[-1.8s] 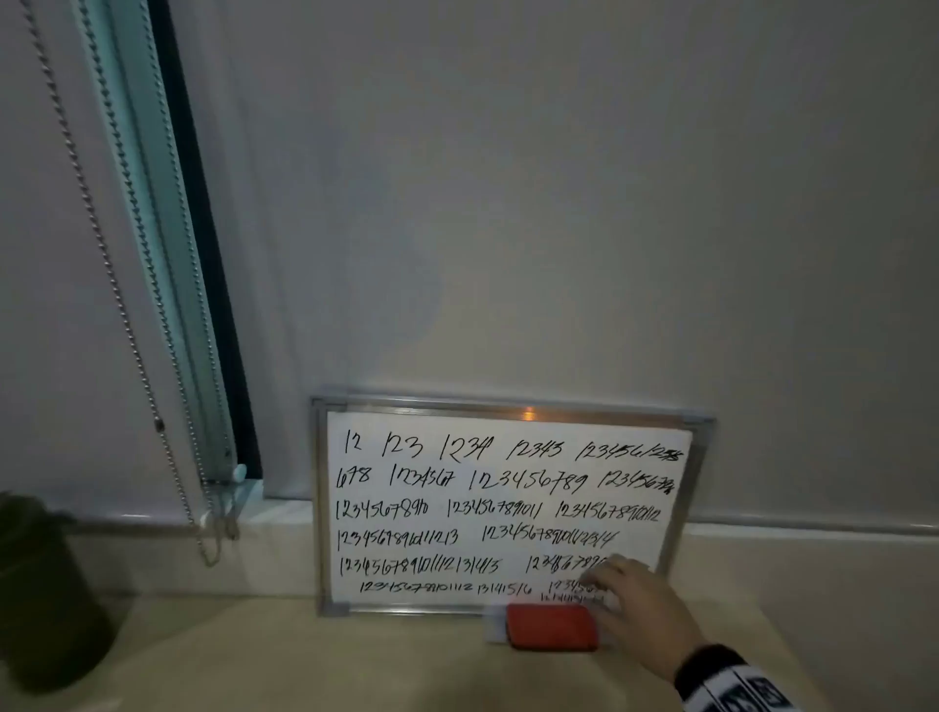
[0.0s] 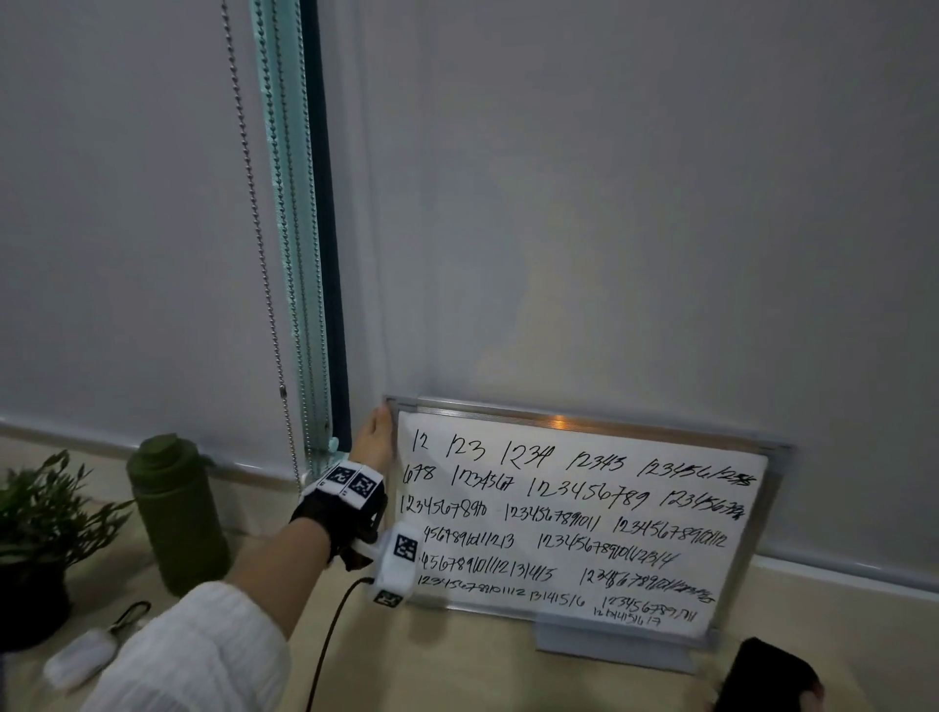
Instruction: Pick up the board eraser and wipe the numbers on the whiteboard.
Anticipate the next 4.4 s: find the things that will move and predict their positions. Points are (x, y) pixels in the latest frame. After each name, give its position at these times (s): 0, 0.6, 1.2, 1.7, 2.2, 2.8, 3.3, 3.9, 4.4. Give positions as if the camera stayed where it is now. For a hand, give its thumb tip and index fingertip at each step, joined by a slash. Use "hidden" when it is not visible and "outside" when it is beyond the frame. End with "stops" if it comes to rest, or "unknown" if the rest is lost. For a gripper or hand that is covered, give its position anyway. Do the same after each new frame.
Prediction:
red board eraser: hidden (509, 624) (438, 546) (404, 616) (404, 609) (407, 656) (410, 641) (421, 674) (451, 673)
small metal-framed whiteboard: (565, 529) (621, 623) (587, 647) (598, 628) (622, 640) (637, 635) (604, 646) (625, 620) (621, 623)

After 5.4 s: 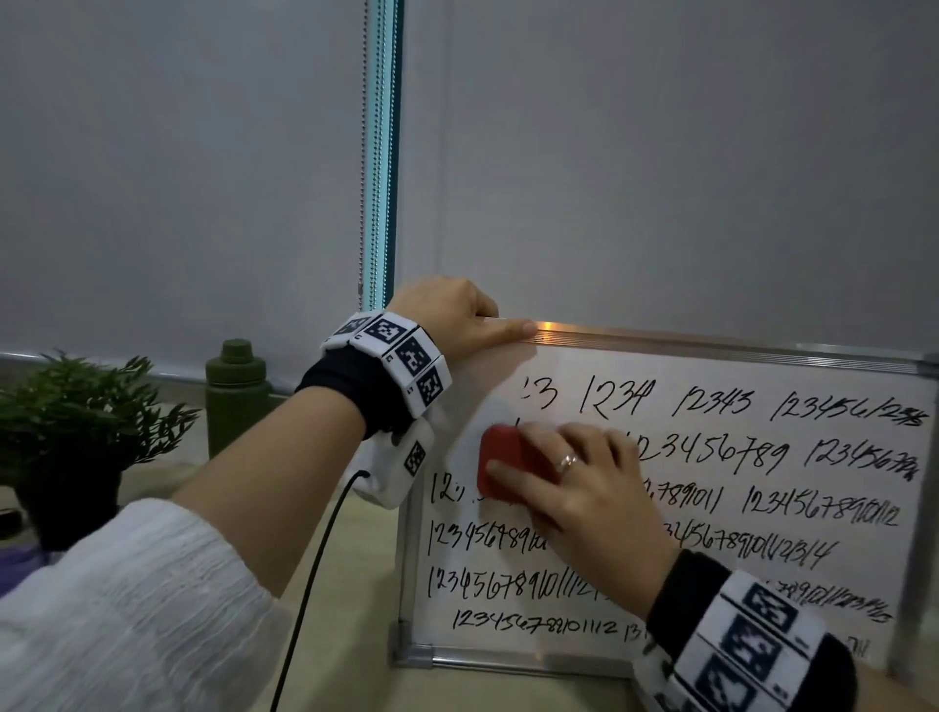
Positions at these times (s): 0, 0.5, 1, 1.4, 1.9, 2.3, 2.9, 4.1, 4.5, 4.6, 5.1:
red board eraser: (522, 465) (550, 440) (583, 389) (588, 405) (569, 486) (585, 473) (640, 396) (665, 417) (701, 407) (693, 419) (633, 492)
small metal-framed whiteboard: (660, 514) (662, 508) (662, 512) (666, 509) (669, 517) (671, 518) (671, 525) (668, 526) (666, 528) (664, 529) (658, 534)
left hand: (533, 324)/(460, 342) (529, 302)/(479, 338) (531, 299)/(474, 345) (527, 296)/(479, 339) (530, 300)/(485, 336) (534, 301)/(487, 335) (533, 302)/(484, 335) (534, 307)/(490, 335) (532, 313)/(495, 331) (532, 312)/(494, 333) (535, 315)/(490, 337)
right hand: (526, 509)/(496, 459) (555, 470)/(526, 431) (579, 423)/(562, 379) (578, 442)/(564, 395) (573, 515)/(542, 477) (587, 502)/(561, 463) (630, 419)/(618, 380) (662, 447)/(647, 393) (684, 438)/(677, 385) (678, 453)/(673, 396) (615, 518)/(611, 463)

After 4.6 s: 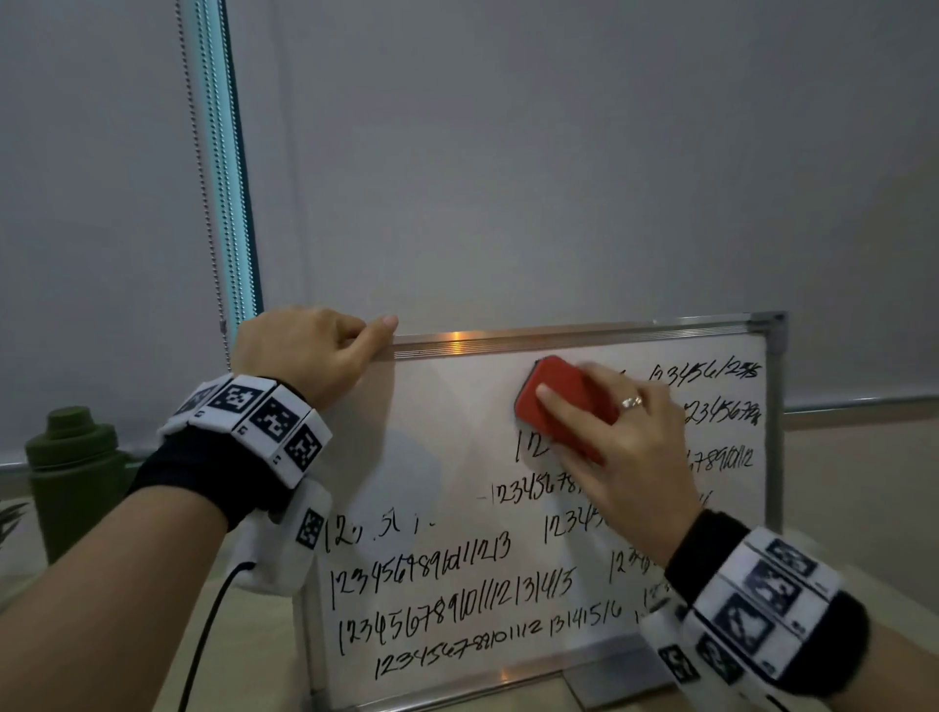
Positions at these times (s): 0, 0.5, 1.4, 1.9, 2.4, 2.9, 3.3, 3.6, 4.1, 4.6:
red board eraser: (563, 404) (522, 484) (579, 427) (628, 399) (589, 448) (569, 484) (596, 452) (639, 423) (594, 479) (640, 437)
right hand: (556, 438)/(544, 385) (509, 515)/(498, 462) (562, 453)/(560, 402) (591, 418)/(624, 355) (564, 466)/(580, 406) (562, 517)/(550, 459) (582, 481)/(581, 419) (607, 450)/(624, 381) (577, 507)/(574, 442) (617, 463)/(617, 401)

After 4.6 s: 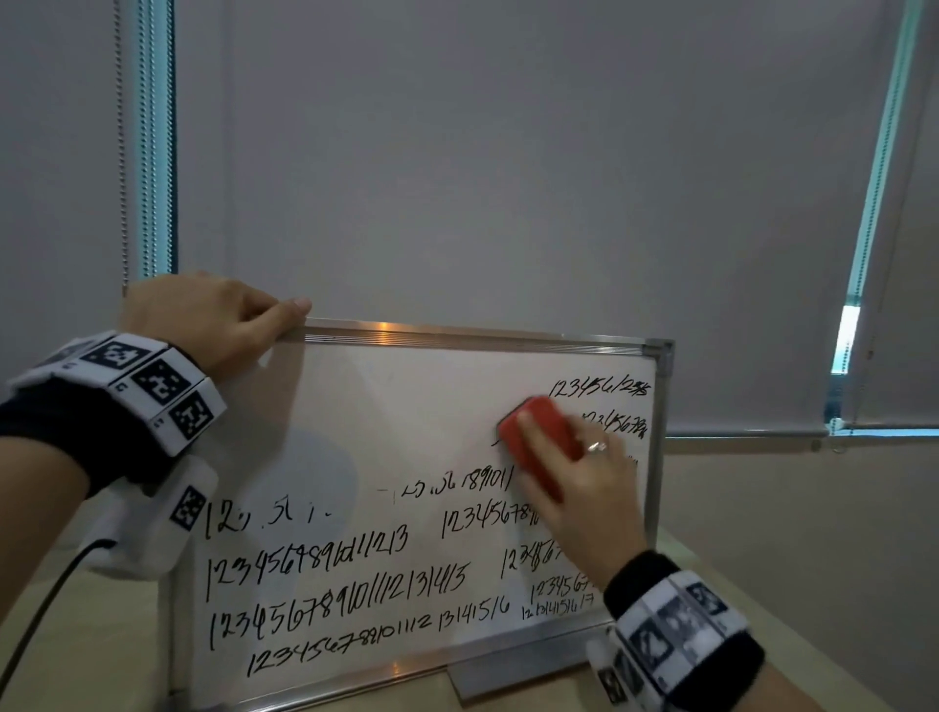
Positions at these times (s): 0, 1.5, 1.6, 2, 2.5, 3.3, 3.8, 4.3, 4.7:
red board eraser: (541, 443) (565, 437) (564, 436) (560, 431) (556, 425) (562, 461) (598, 441) (593, 439) (602, 461)
left hand: (308, 303)/(291, 333) (298, 295)/(253, 339) (290, 296)/(248, 335) (295, 294)/(251, 338) (297, 303)/(268, 341) (297, 286)/(281, 338) (296, 290)/(282, 338) (307, 286)/(262, 328) (517, 308)/(489, 345)
right hand: (518, 467)/(524, 407) (537, 459)/(549, 395) unknown

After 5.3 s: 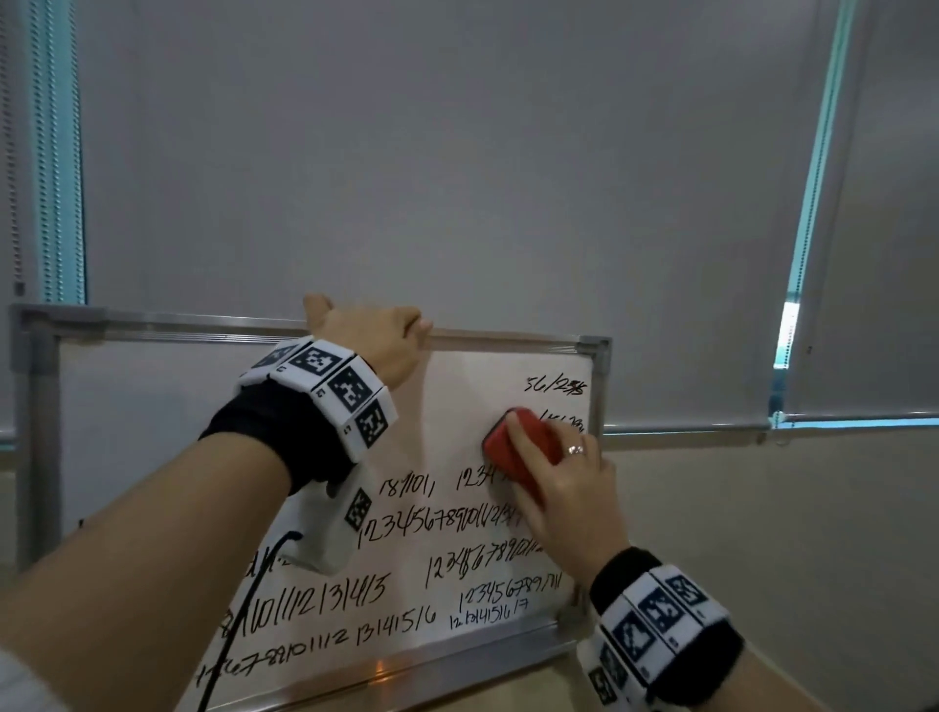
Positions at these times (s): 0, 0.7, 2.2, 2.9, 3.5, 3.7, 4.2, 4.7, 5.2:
red board eraser: (524, 452) (512, 438) (533, 467) (564, 451) (549, 497) (570, 454) (577, 407) (528, 397) (519, 409)
small metal-framed whiteboard: (352, 511) (347, 509) (345, 508) (346, 504) (345, 506) (345, 503) (331, 504) stops
left hand: (421, 308)/(405, 345) (420, 306)/(408, 339) (420, 305)/(406, 341) (421, 307)/(406, 343) (419, 308)/(403, 344) (421, 307)/(404, 343) (408, 310)/(388, 347) (403, 309)/(386, 346) (394, 306)/(382, 342)
right hand: (507, 479)/(515, 412) (484, 457)/(511, 390) (498, 457)/(550, 399) (542, 431)/(589, 389) (532, 467)/(581, 426) (550, 427)/(598, 393) (548, 397)/(596, 339) (528, 431)/(520, 355) (523, 443)/(512, 370)

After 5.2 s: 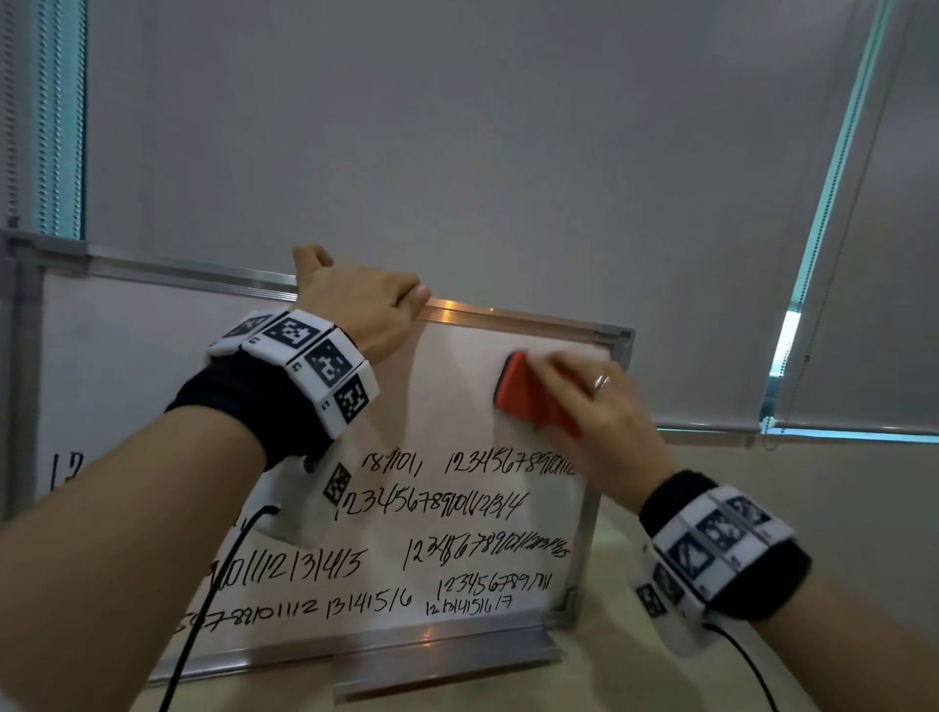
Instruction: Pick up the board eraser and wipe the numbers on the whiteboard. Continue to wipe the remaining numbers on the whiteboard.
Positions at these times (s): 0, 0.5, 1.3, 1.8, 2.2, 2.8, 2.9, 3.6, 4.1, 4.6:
red board eraser: (537, 392) (584, 408) (564, 504) (540, 493) (530, 518) (554, 478) (568, 442) (531, 541) (546, 531) (533, 552)
small metal-framed whiteboard: (335, 470) (336, 463) (333, 459) (335, 459) (335, 457) (331, 457) (330, 456) (337, 453) stops
right hand: (538, 427)/(534, 352) (553, 402)/(591, 344) (530, 491)/(573, 446) (506, 484)/(547, 437) (496, 513)/(538, 466) (519, 475)/(562, 430) (533, 426)/(586, 387) (504, 522)/(553, 491) (517, 525)/(565, 486) (507, 531)/(552, 502)

